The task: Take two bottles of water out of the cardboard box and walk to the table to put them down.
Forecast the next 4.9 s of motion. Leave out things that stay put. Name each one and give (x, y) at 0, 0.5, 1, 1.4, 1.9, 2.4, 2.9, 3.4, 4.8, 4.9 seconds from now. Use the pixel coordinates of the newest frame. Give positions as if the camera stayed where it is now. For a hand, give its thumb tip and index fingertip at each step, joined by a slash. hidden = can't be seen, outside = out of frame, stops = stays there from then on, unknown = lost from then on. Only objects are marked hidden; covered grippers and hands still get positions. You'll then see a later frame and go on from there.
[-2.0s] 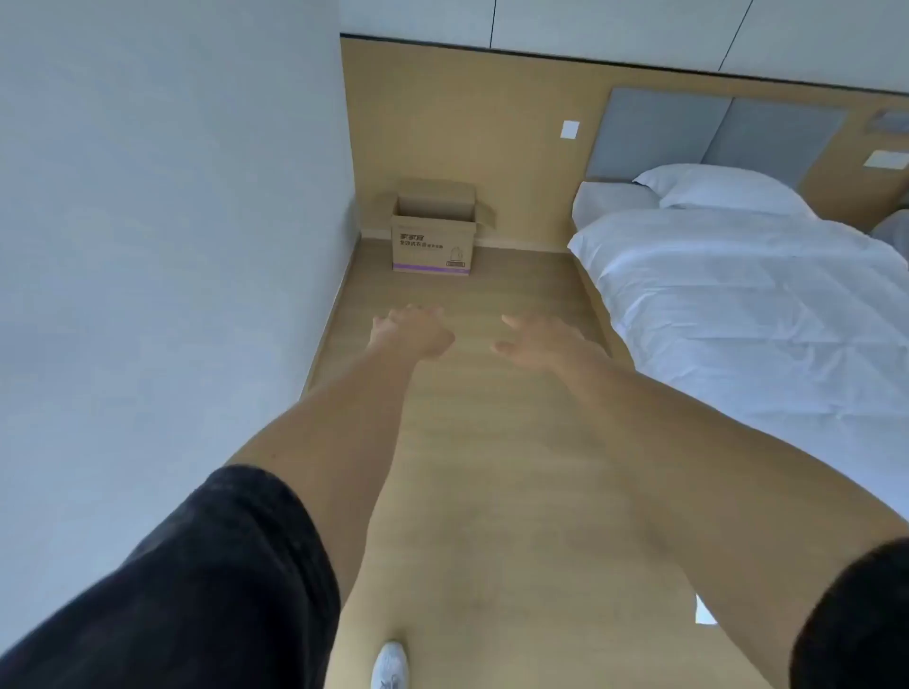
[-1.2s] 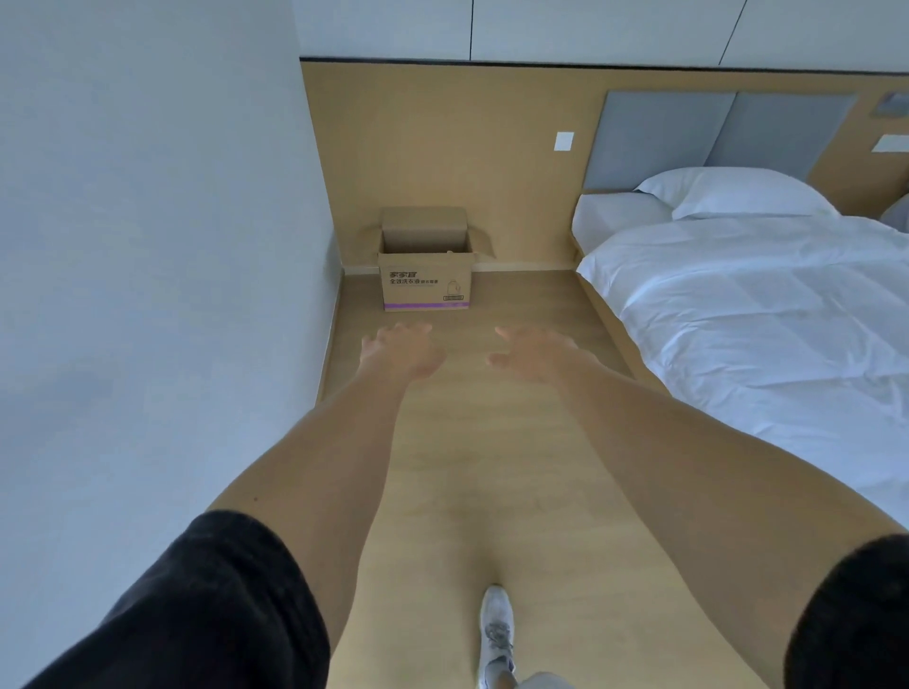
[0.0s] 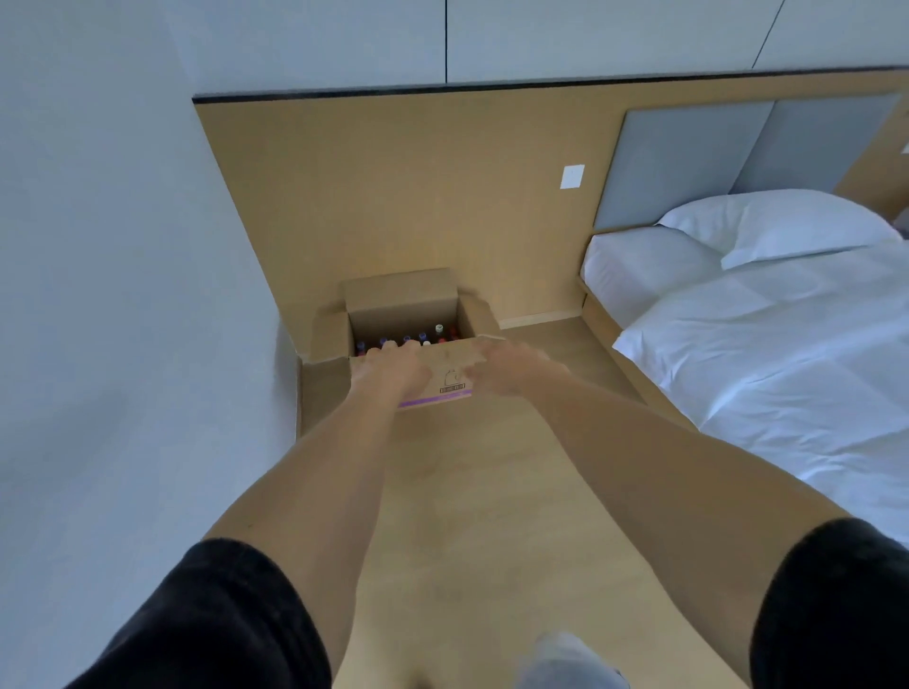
red-capped water bottle with red label: hidden (413, 351) (413, 351) (413, 351) (413, 351) (413, 351) (413, 351) (412, 350) (398, 273) (397, 257)
white-capped water bottle with red and white label: hidden (428, 350) (428, 350) (428, 350) (428, 350) (428, 350) (428, 350) (427, 349) (417, 277) (417, 264)
left hand: (413, 367)/(411, 350) (397, 299)/(392, 287) (399, 249)/(395, 246) (397, 240)/(394, 238) (390, 248)/(387, 250) (397, 285)/(393, 286) (406, 325)/(403, 326) (411, 351)/(410, 348) (405, 259)/(402, 267) (404, 241)/(401, 253)
right hand: (470, 369)/(476, 355) (434, 290)/(443, 278) (434, 242)/(437, 234) (422, 232)/(426, 227) (406, 246)/(412, 244) (419, 285)/(424, 284) (424, 324)/(427, 322) (427, 348)/(426, 342) (414, 263)/(416, 268) (412, 247)/(413, 255)

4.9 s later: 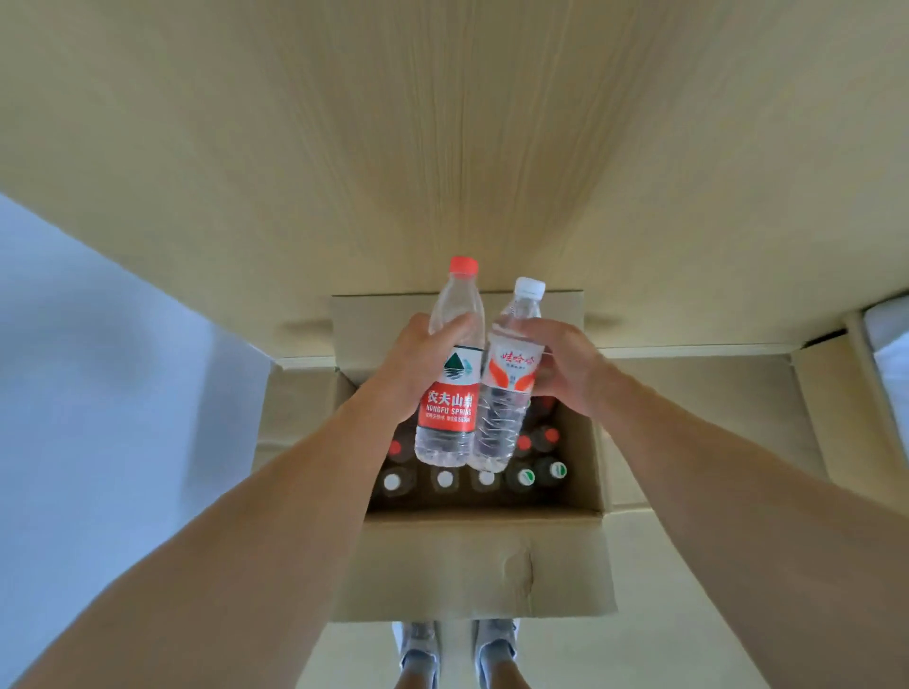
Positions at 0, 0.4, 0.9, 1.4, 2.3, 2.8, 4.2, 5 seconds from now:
red-capped water bottle with red label: (452, 368) (476, 333) (524, 297) (665, 299) hidden hidden hidden hidden
white-capped water bottle with red and white label: (508, 378) (561, 344) (635, 316) (839, 365) hidden hidden hidden hidden
left hand: (480, 319)/(468, 332) (507, 320)/(497, 299) (631, 226)/(556, 222) (750, 382)/(699, 257) unknown
right hand: (504, 328)/(503, 332) (560, 214)/(533, 276) (640, 209)/(590, 246) (863, 444)/(826, 236) unknown

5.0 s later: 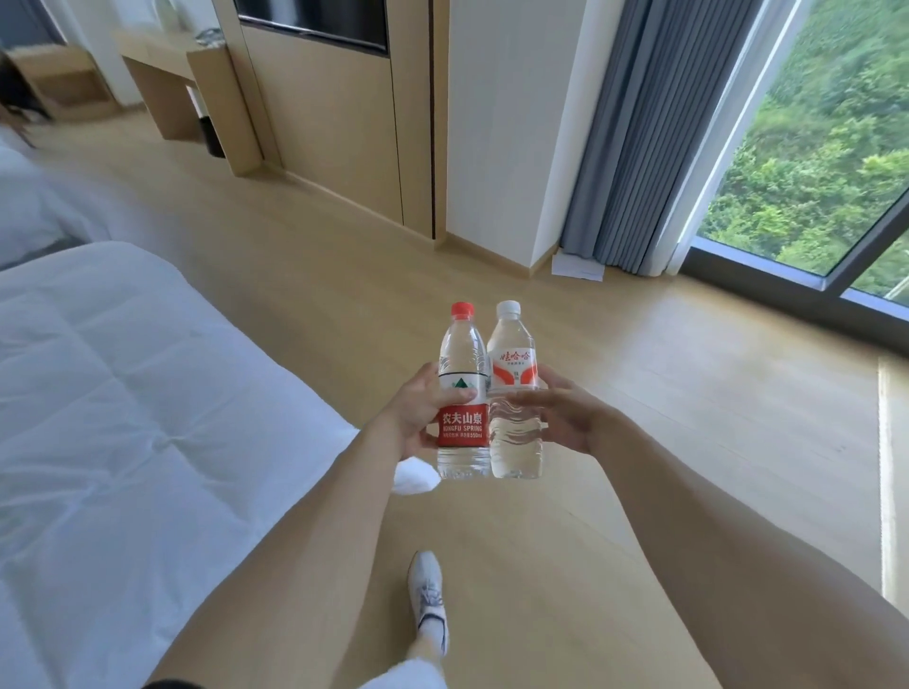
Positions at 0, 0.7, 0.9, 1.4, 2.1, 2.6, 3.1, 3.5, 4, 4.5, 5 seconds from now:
red-capped water bottle with red label: (463, 393) (432, 223) (412, 206) (365, 158) (309, 114) (267, 103) (229, 91) (200, 88) (165, 77) (141, 63) (126, 61)
white-capped water bottle with red and white label: (514, 392) (464, 222) (441, 202) (387, 156) (329, 113) (284, 100) (244, 87) (217, 88) (179, 71) (154, 60) (138, 56)
left hand: (477, 397)/(465, 372) (439, 216)/(434, 213) (421, 200)/(411, 196) (373, 152)/(360, 152) (314, 108)/(306, 110) (272, 98)/(264, 100) (233, 87)/(225, 91) (204, 83)/(196, 87) (168, 71)/(161, 76) (143, 58)/(136, 63) (128, 55)/(123, 61)
right hand: (507, 405)/(504, 375) (456, 225)/(457, 219) (434, 203)/(433, 201) (387, 158)/(378, 154) (325, 112)/(322, 113) (282, 98)/(278, 100) (242, 83)/(238, 90) (213, 87)/(213, 91) (175, 69)/(177, 73) (151, 58)/(151, 61) (133, 52)/(136, 58)

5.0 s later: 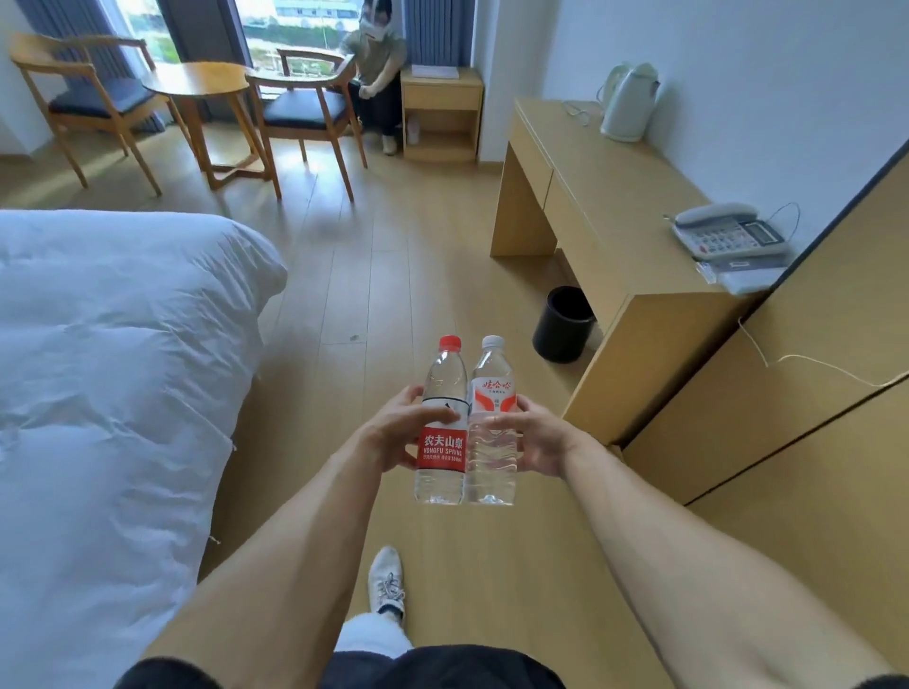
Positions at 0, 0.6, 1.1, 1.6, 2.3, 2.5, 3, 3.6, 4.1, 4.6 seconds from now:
red-capped water bottle with red label: (443, 423) (433, 246) (458, 174) (507, 134) (601, 119) (621, 109) (643, 112) (653, 112) (653, 108) (668, 103)
white-capped water bottle with red and white label: (491, 423) (467, 248) (485, 177) (527, 141) (615, 123) (636, 121) (657, 121) (665, 121) (662, 107) (663, 108)
left hand: (461, 423)/(442, 396) (441, 240)/(437, 234) (466, 167)/(461, 166) (512, 130)/(516, 131) (599, 119)/(612, 114) (618, 107)/(632, 107) (634, 114)/(650, 110) (644, 114)/(662, 108) (652, 110)/(665, 96) (667, 103)/(682, 91)
right hand: (480, 430)/(484, 403) (455, 243)/(463, 239) (476, 171)/(481, 173) (518, 135)/(529, 139) (602, 124)/(623, 123) (623, 123)/(646, 120) (640, 125)/(664, 124) (648, 127)/(671, 122) (656, 111)/(682, 102) (657, 112)/(682, 103)

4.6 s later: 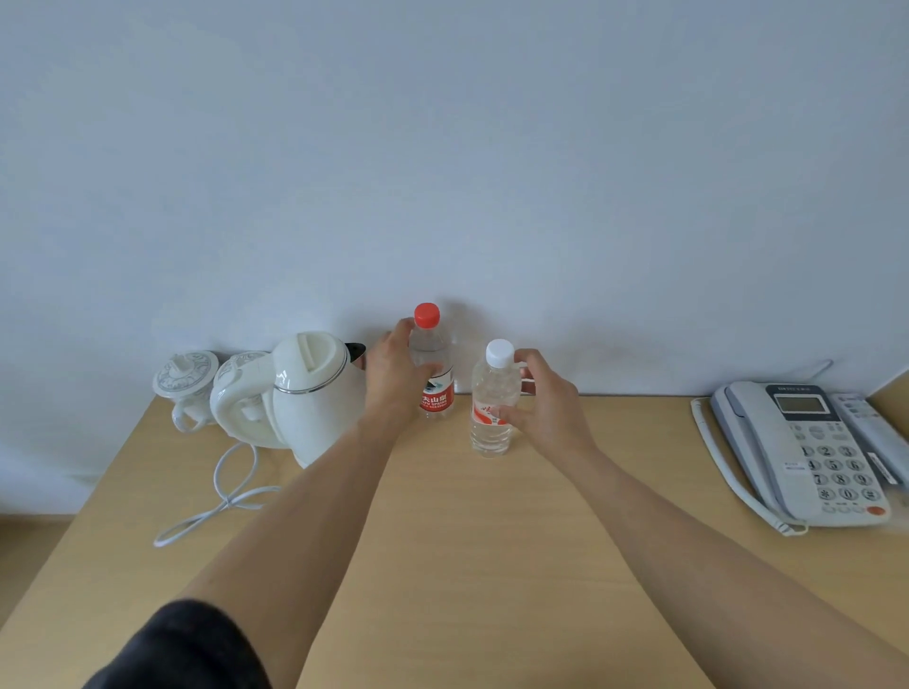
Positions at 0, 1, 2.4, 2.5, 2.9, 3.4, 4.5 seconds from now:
white-capped water bottle with red and white label: (494, 399) (473, 360) (474, 367) (474, 367) (474, 367) (474, 367) hidden
left hand: (438, 367)/(420, 329) (423, 364)/(409, 336) (432, 351)/(413, 329) (431, 351)/(413, 330) (418, 359)/(400, 336) (618, 439)/(609, 399) outside
right hand: (491, 412)/(509, 364) (473, 369)/(486, 330) (537, 407)/(546, 362) (535, 410)/(544, 365) (517, 408)/(525, 370) (667, 479)/(691, 443) unknown

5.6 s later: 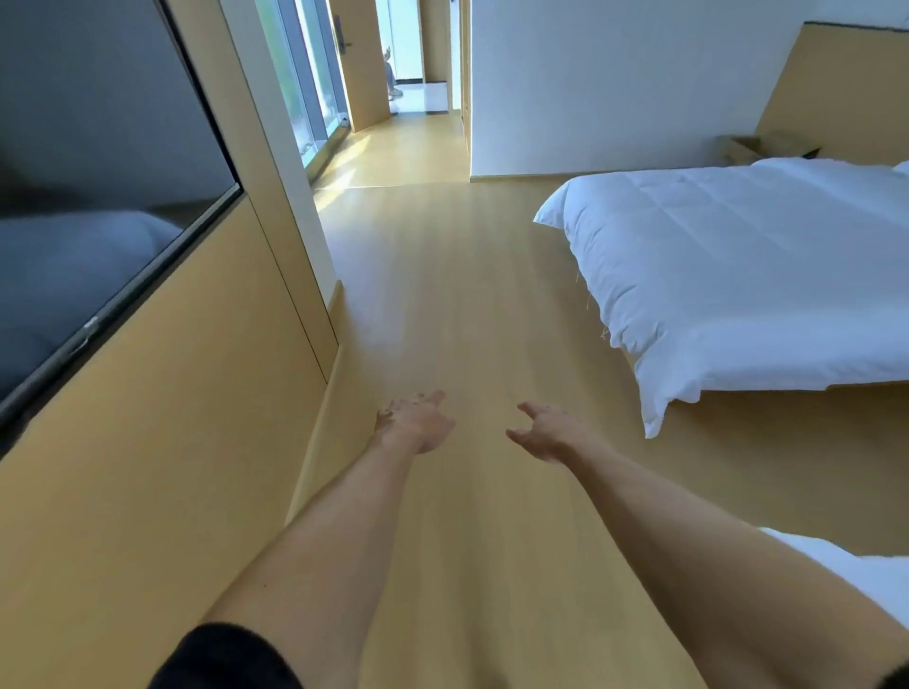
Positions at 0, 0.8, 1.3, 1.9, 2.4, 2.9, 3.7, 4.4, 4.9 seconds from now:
left hand: (449, 416)/(441, 391) (457, 233)/(453, 228) (466, 191)/(463, 189) (471, 150)/(467, 150) (473, 122)/(472, 123) (481, 110)/(480, 111) (536, 90)/(539, 91) (581, 82)/(586, 84) (618, 77)/(622, 79)
right hand: (506, 428)/(521, 403) (490, 237)/(501, 232) (485, 196)/(494, 195) (482, 151)/(488, 154) (484, 123)/(491, 125) (492, 113)/(499, 117) (546, 92)/(553, 96) (587, 86)/(594, 91) (622, 81)/(629, 86)

